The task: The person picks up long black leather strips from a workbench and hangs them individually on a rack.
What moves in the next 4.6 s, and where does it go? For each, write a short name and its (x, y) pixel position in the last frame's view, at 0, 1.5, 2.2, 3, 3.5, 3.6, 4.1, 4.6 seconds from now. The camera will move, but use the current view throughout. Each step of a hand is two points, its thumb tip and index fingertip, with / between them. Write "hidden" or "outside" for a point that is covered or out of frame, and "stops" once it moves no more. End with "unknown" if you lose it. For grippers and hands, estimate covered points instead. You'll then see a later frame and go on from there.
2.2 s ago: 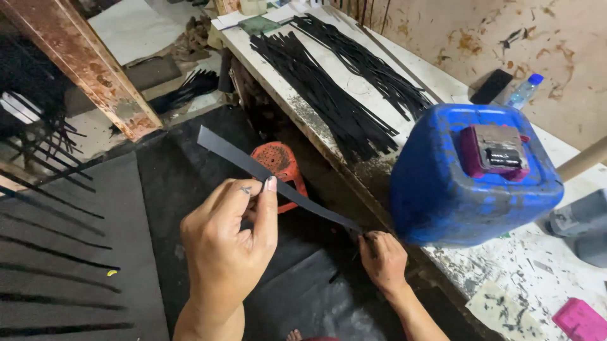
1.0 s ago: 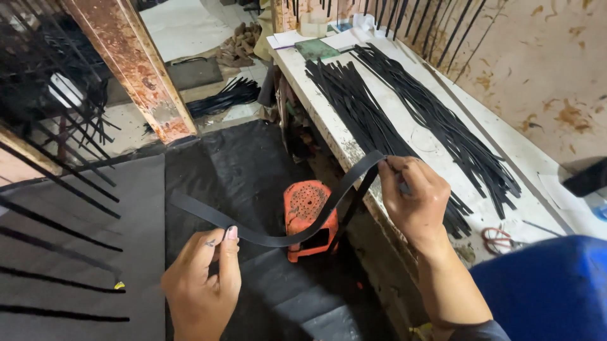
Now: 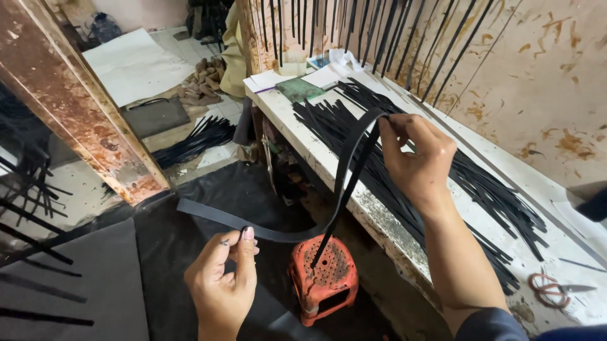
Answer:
long black leather strip: (357, 133) (332, 54) (331, 32) (336, 28) (328, 25) (327, 25) (311, 31) (332, 26)
left hand: (247, 233)/(248, 242) (267, 152)/(270, 164) (259, 120)/(261, 129) (257, 121)/(260, 130) (244, 135)/(252, 143) (243, 145)/(252, 149) (271, 164)/(280, 166) (275, 139)/(272, 134)
right hand: (382, 121)/(387, 126) (341, 46)/(344, 54) (343, 15)/(347, 22) (348, 11)/(351, 17) (344, 7)/(347, 14) (343, 7)/(346, 13) outside/(332, 15) outside

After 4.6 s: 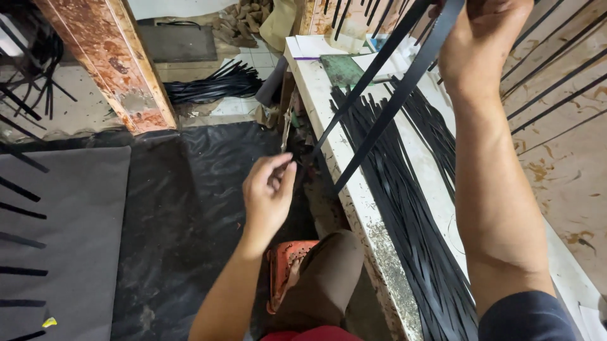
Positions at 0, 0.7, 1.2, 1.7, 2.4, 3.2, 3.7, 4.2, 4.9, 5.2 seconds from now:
long black leather strip: (432, 43) (407, 23) (414, 20) (426, 17) (427, 17) (433, 15) (442, 13) (441, 29) (442, 19) (448, 11)
left hand: (292, 167)/(291, 157) (304, 142)/(310, 138) (306, 151)/(315, 149) (307, 150)/(315, 153) (312, 146)/(315, 154) (312, 147)/(318, 149) (319, 151)/(328, 152) (345, 222)/(344, 233) (324, 190)/(336, 180) (294, 174)/(300, 171)
right hand: outside outside/(445, 24) outside/(449, 6) outside/(465, 15) outside/(467, 17) outside/(473, 13) outside/(482, 15) outside outside/(478, 18) (474, 7)/(481, 23)

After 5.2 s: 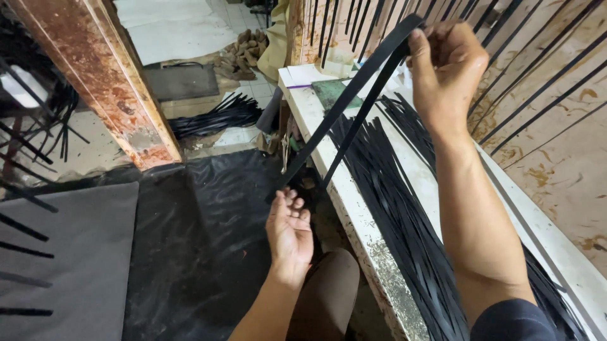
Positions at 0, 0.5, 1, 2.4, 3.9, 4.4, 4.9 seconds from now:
long black leather strip: (396, 36) (394, 37) (389, 36) outside hidden outside outside
left hand: (279, 194)/(285, 191) (259, 190)/(266, 192) (259, 174)/(268, 177) outside unknown
right hand: (415, 31)/(423, 43) (411, 41)/(415, 53) (396, 41)/(399, 50) outside outside outside outside

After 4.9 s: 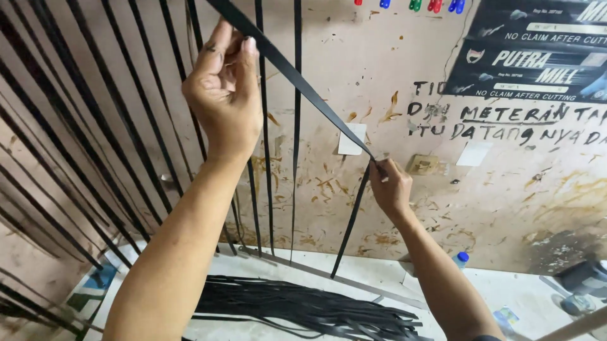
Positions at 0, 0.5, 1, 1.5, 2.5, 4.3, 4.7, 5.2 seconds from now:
long black leather strip: (353, 138) (361, 116) (353, 106) (342, 104) (343, 111) (328, 93) (327, 97) (292, 162)
red clothespin: (358, 3) (358, 3) (358, 3) outside outside outside hidden hidden
left hand: (250, 49)/(229, 19) (336, 39)/(332, 21) (342, 36)/(340, 15) (341, 38)/(343, 35) (342, 39)/(349, 18) (332, 130)/(330, 105) (337, 195)/(337, 171) (323, 304)/(324, 279)
right hand: (373, 164)/(377, 171) (387, 136)/(389, 139) (362, 9)/outside outside outside (357, 17)/(354, 8) (347, 162)/(354, 166) (342, 268)/(354, 278)

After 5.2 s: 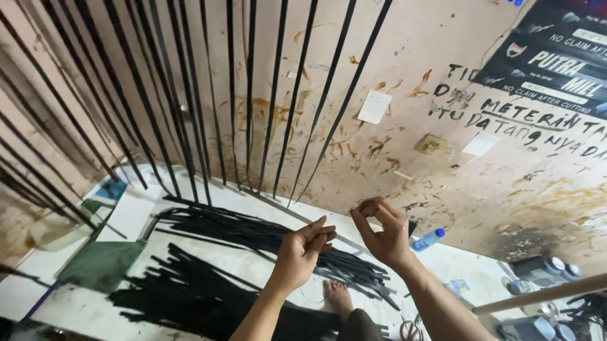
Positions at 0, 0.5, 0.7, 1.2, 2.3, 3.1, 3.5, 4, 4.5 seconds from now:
left hand: (326, 238)/(329, 219) (312, 282)/(313, 258) (298, 300)/(300, 274) (279, 326)/(284, 298) outside outside outside outside outside
right hand: (353, 211)/(362, 220) (339, 274)/(337, 274) (338, 301)/(336, 298) (338, 332)/(335, 324) outside outside outside outside outside

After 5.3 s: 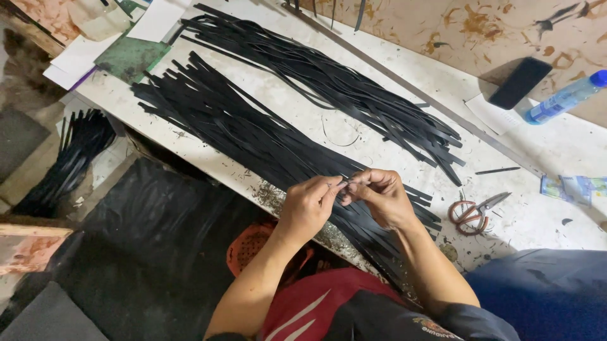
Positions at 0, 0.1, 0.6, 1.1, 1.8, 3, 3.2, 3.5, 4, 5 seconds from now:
long black leather strip: hidden hidden hidden (347, 214) (340, 193) (420, 224) (428, 225) (451, 243) (496, 258) (421, 237)
left hand: (340, 185)/(342, 181) (341, 185)/(342, 181) (326, 174)/(334, 166) (326, 182)/(341, 169) (329, 183)/(346, 165) (403, 217)/(403, 215) (403, 214)/(404, 213) (437, 234)/(438, 233) (444, 233)/(456, 235) (412, 231)/(412, 231)
right hand: (346, 189)/(349, 186) (348, 189)/(350, 186) (340, 179)/(335, 184) (319, 185)/(319, 187) (332, 180)/(336, 171) (415, 230)/(419, 218) (447, 248)/(457, 238) (458, 258)/(472, 253) (562, 306)/(573, 246) (427, 252)/(421, 255)

